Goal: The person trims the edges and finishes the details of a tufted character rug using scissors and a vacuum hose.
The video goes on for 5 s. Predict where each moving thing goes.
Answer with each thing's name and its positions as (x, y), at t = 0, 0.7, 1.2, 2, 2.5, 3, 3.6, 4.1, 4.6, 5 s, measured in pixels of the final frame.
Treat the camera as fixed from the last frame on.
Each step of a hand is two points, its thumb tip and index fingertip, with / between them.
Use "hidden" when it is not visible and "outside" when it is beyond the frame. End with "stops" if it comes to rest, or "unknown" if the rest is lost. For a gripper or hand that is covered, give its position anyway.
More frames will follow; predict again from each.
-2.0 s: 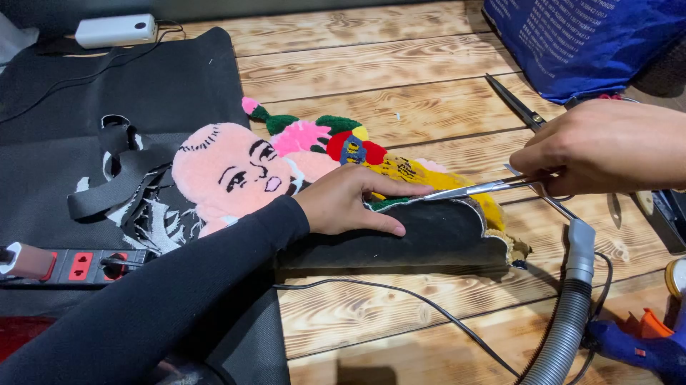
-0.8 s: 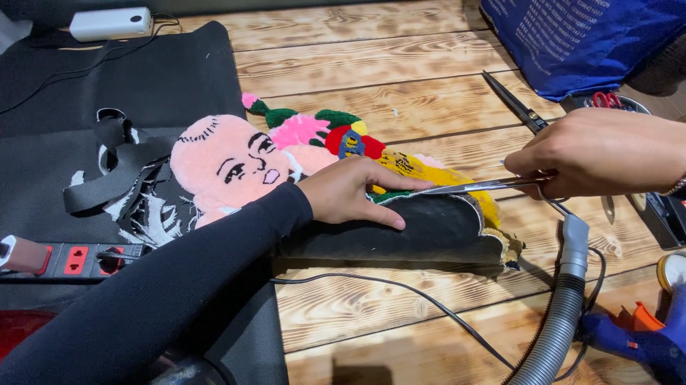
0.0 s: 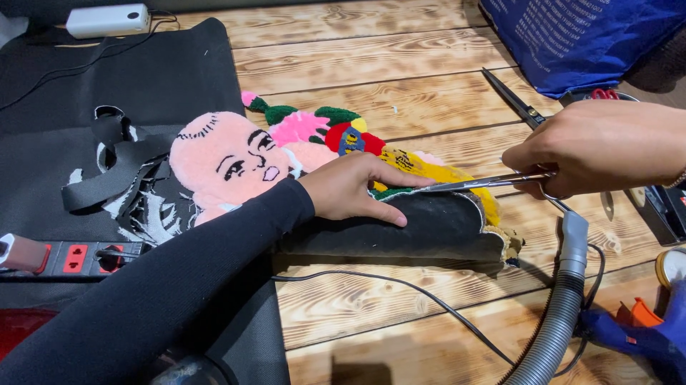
left hand: (403, 227)/(432, 181) (405, 227)/(433, 186) (404, 227)/(431, 186) (406, 228)/(436, 185) (405, 229)/(434, 186) (407, 230)/(438, 186) (411, 224)/(420, 190) stops
right hand: (537, 198)/(549, 182) (543, 194)/(546, 183) (542, 190)/(544, 173) (548, 192)/(553, 175) (545, 183)/(546, 171) (548, 179)/(551, 167) (550, 176)/(550, 166) (547, 185)/(557, 167) (554, 176)/(555, 165) (549, 186)/(550, 168)

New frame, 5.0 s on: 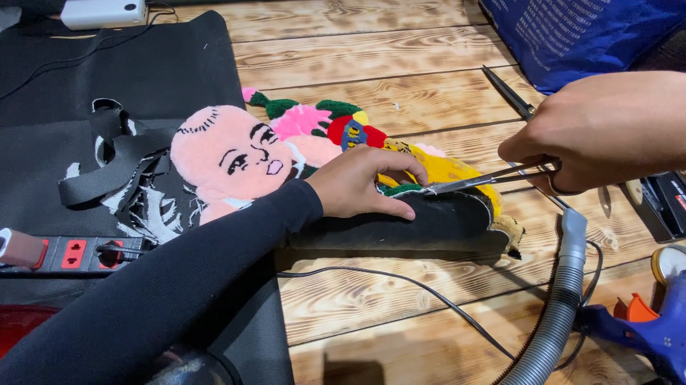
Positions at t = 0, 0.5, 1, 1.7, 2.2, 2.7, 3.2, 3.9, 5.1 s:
left hand: (412, 219)/(422, 183) (414, 219)/(423, 184) (413, 218)/(424, 184) (413, 216)/(424, 182) (414, 219)/(425, 184) (414, 219)/(424, 185) (414, 215)/(425, 181) (412, 207)/(420, 173) (413, 208)/(407, 176)
right hand: (549, 182)/(551, 164) (549, 169)/(551, 157) (548, 174)/(555, 157) (552, 152)/(526, 143) (556, 160)/(537, 147) (554, 161)/(529, 151) (545, 163)/(541, 153) (551, 155)/(535, 148) (541, 181)/(529, 169)

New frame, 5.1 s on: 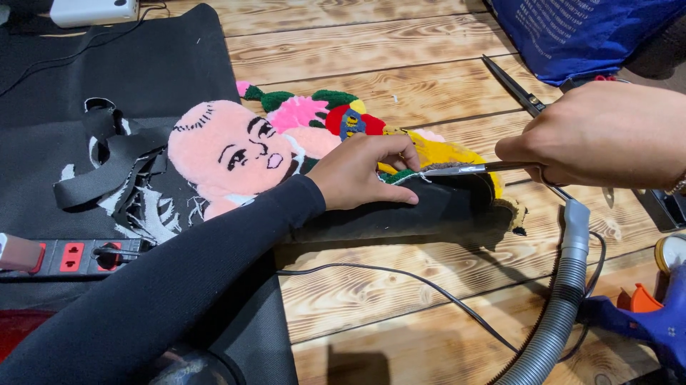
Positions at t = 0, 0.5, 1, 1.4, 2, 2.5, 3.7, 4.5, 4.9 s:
silver scissors: (488, 167) (490, 179) (485, 187) (487, 189) (488, 193) (490, 196) stops
left hand: (416, 202)/(410, 169) (419, 202)/(407, 170) (419, 203)/(424, 162) (417, 202)/(410, 173) (419, 204)/(411, 175) (419, 207)/(416, 179) (419, 204)/(416, 177) (417, 204)/(413, 176) (420, 206)/(411, 172)
right hand: (547, 172)/(535, 159) (551, 192)/(542, 177) (534, 209)/(526, 190) (532, 213)/(517, 187) (525, 220)/(522, 197) (527, 217)/(520, 196) (524, 229)/(520, 205) (519, 224)/(520, 200) (523, 226)/(516, 206)

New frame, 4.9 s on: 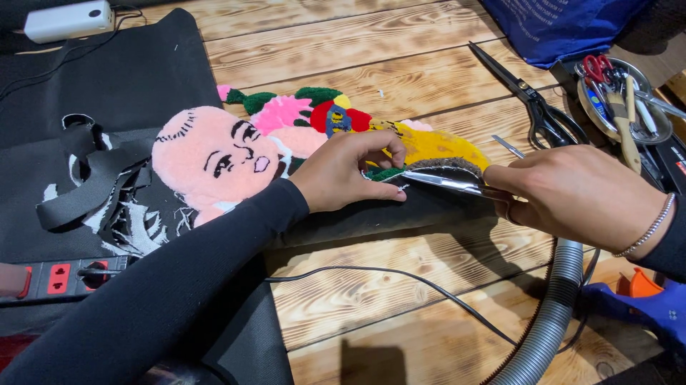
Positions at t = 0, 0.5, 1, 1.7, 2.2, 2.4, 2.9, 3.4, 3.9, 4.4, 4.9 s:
silver scissors: (472, 188) (470, 185) (470, 188) (471, 186) (469, 186) (469, 185) (469, 184) (469, 181) (472, 182) (377, 172) (386, 171)
left hand: (403, 200)/(393, 166) (402, 199)/(386, 172) (402, 201)/(387, 172) (401, 202)/(388, 173) (401, 200)/(387, 173) (401, 202)/(389, 173) (401, 200)/(389, 173) (402, 200)/(388, 173) (401, 202)/(389, 174) (403, 184)/(389, 166) (394, 187)/(383, 164)
right hand: (510, 214)/(502, 194) (503, 210)/(497, 188) (508, 211)/(498, 192) (511, 207)/(504, 190) (507, 209)/(502, 193) (508, 208)/(504, 192) (506, 206)/(499, 188) (512, 202)/(494, 182) (517, 214)/(530, 189) (414, 182)/(398, 155) (428, 185)/(404, 159)

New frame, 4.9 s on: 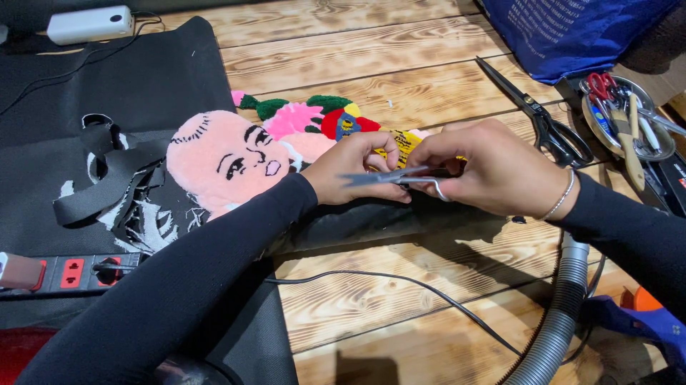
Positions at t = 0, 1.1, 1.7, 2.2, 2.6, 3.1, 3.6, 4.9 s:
silver scissors: (394, 176) (259, 51) (335, 82) (378, 132) (368, 142) (467, 151) (501, 158) (467, 169)
left hand: (402, 192)/(392, 169) (410, 201)/(396, 188) (405, 193)/(397, 177) (402, 193)/(400, 176) (401, 193)/(399, 183) (404, 200)/(408, 180) (409, 214)/(410, 190) (397, 216)/(409, 195)
right hand: (435, 191)/(413, 165) (296, 106)/(286, 91) (362, 128)/(361, 123) (401, 164)/(391, 156) (397, 172)/(387, 162) (507, 197)/(514, 178) (563, 167)/(537, 143) (515, 169)/(490, 161)

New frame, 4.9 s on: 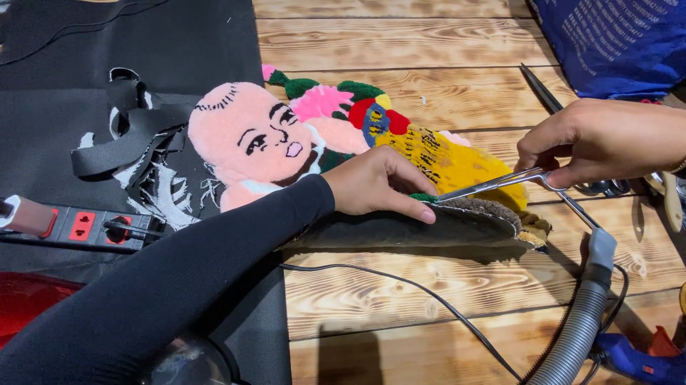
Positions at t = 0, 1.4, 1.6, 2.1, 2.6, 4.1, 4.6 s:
silver scissors: (502, 182) (494, 180) (504, 176) (500, 179) (500, 174) (504, 172) (480, 157)
left hand: (428, 221)/(440, 201) (426, 214)/(437, 199) (427, 213)/(437, 201) (427, 213)/(436, 206) (429, 212)/(435, 205) (432, 212)/(435, 203) (425, 218)/(433, 185)
right hand: (554, 189)/(528, 176) (551, 192)/(539, 177) (564, 189)/(547, 174) (562, 196)/(544, 175) (564, 188)/(562, 171) (569, 190)/(567, 168) (486, 196)/(512, 202)

